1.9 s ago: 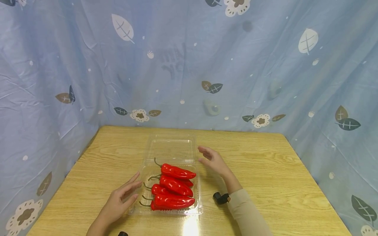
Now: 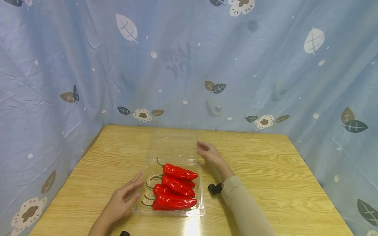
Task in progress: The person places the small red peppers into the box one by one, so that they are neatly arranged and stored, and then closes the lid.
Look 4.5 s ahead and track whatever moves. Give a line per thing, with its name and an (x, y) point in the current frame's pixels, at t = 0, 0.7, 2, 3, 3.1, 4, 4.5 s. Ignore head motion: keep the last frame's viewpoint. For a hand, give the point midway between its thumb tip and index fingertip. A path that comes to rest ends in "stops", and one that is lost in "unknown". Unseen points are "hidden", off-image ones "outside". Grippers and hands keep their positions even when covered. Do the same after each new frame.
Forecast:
clear plastic box with hinged lid: (171, 175) (171, 173) (172, 177) (173, 179) (173, 180) (171, 186) (172, 189)
right hand: (198, 147) (200, 143) (205, 153) (208, 163) (208, 164) (209, 175) (205, 182)

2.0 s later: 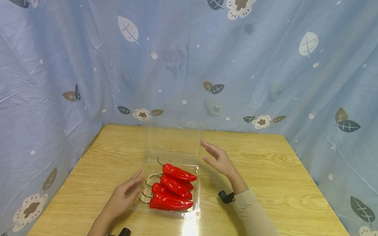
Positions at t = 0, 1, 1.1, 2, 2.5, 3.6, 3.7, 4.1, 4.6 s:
clear plastic box with hinged lid: (171, 174) (173, 176) (172, 177) (170, 183) stops
right hand: (204, 151) (206, 161) (207, 162) (207, 172) (203, 179) (201, 186) (200, 188) stops

